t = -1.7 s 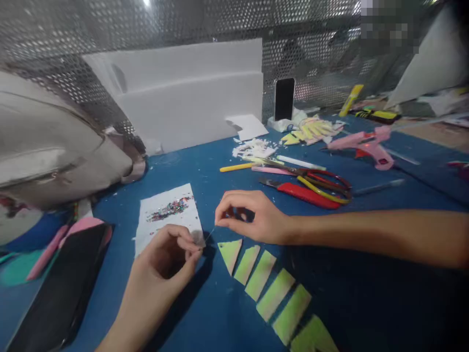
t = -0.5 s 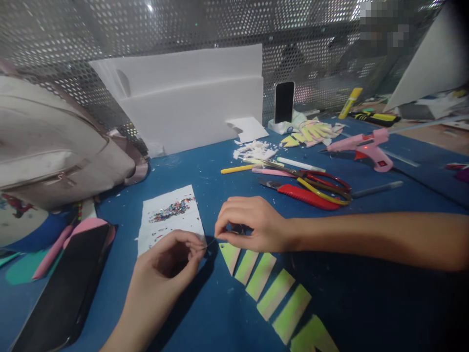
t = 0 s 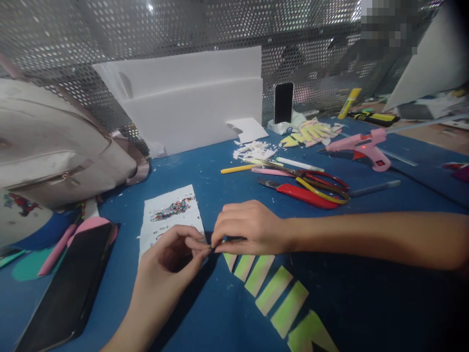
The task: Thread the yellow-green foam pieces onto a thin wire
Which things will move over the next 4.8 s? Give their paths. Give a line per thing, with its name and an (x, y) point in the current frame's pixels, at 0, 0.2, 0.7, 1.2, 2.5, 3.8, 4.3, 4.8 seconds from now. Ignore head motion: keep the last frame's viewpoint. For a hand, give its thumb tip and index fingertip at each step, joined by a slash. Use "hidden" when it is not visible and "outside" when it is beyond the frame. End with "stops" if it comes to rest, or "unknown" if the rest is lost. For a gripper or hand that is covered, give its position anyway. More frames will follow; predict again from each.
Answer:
left hand: (207, 247)/(200, 240) (209, 249)/(201, 241) (205, 247)/(200, 241) (203, 248)/(200, 241) (200, 247)/(191, 233) (201, 247)/(187, 230) stops
right hand: (217, 252)/(217, 247) (216, 254)/(217, 247) (225, 241)/(223, 245) (224, 237)/(214, 243) (221, 229)/(224, 232) stops

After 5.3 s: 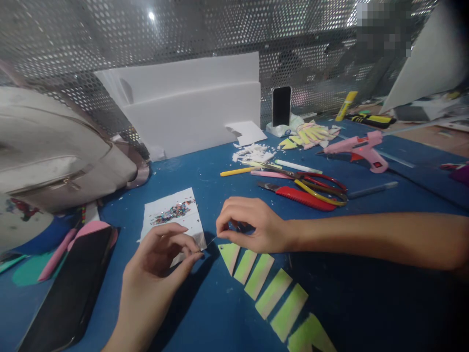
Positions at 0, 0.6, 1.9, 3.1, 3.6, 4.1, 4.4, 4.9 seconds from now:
thin metal wire: (210, 242) (210, 242) (210, 249) stops
left hand: (198, 248)/(185, 232) (200, 249)/(185, 232) (201, 252)/(188, 235) (210, 253)/(186, 232) (211, 253)/(190, 233) (205, 252)/(184, 224) stops
right hand: (221, 235)/(223, 238) (221, 233)/(223, 236) (218, 245)/(220, 244) (224, 247)/(221, 252) (221, 247)/(214, 253) (219, 246)/(221, 248) stops

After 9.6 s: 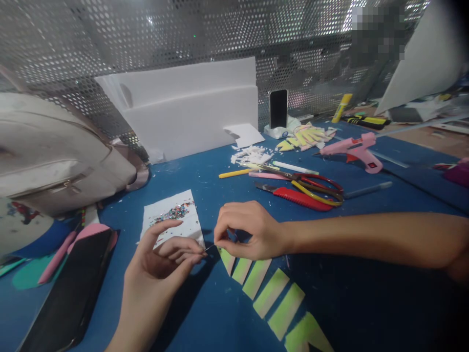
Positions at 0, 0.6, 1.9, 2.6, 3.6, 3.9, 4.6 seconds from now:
thin metal wire: (210, 247) (213, 259) (210, 255) (209, 244) (211, 252) (210, 251) (209, 248)
left hand: (202, 250)/(180, 223) (211, 253)/(194, 230) (199, 265)/(207, 267) (161, 235)/(158, 236) (200, 260)/(195, 257) (198, 256)/(191, 249) (201, 254)/(191, 246)
right hand: (219, 244)/(221, 246) (213, 265)/(212, 258) (218, 254)/(215, 259) (217, 241)/(216, 244) (223, 245)/(222, 249) stops

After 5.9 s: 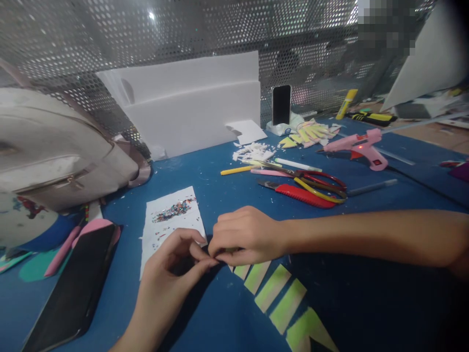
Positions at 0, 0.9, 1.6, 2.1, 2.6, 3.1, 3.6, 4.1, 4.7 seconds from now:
left hand: (211, 255)/(202, 245) (218, 272)/(217, 284) (178, 248)/(181, 249) (159, 244)/(161, 247) (161, 234)/(155, 239) (207, 256)/(202, 251) (198, 250)/(189, 237) (195, 250)/(187, 236) (195, 248)/(187, 234)
right hand: (217, 255)/(216, 258) (225, 258)/(225, 265) (223, 240)/(219, 244) (222, 239)/(219, 243) (222, 239)/(218, 243) (222, 242)/(221, 244) (224, 242)/(223, 244) stops

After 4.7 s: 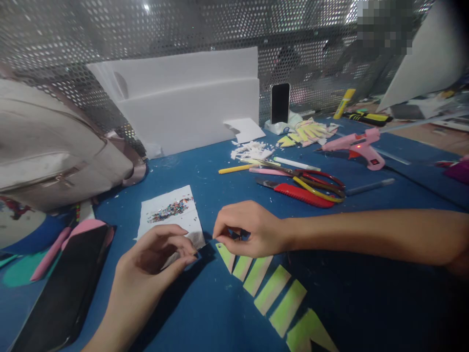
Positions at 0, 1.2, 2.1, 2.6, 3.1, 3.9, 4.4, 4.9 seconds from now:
left hand: (192, 249)/(183, 235) (192, 248)/(184, 237) (193, 251)/(186, 238) (194, 249)/(185, 238) (191, 251)/(188, 248) (193, 253)/(188, 249) (196, 254)/(190, 250) (192, 257)/(190, 254)

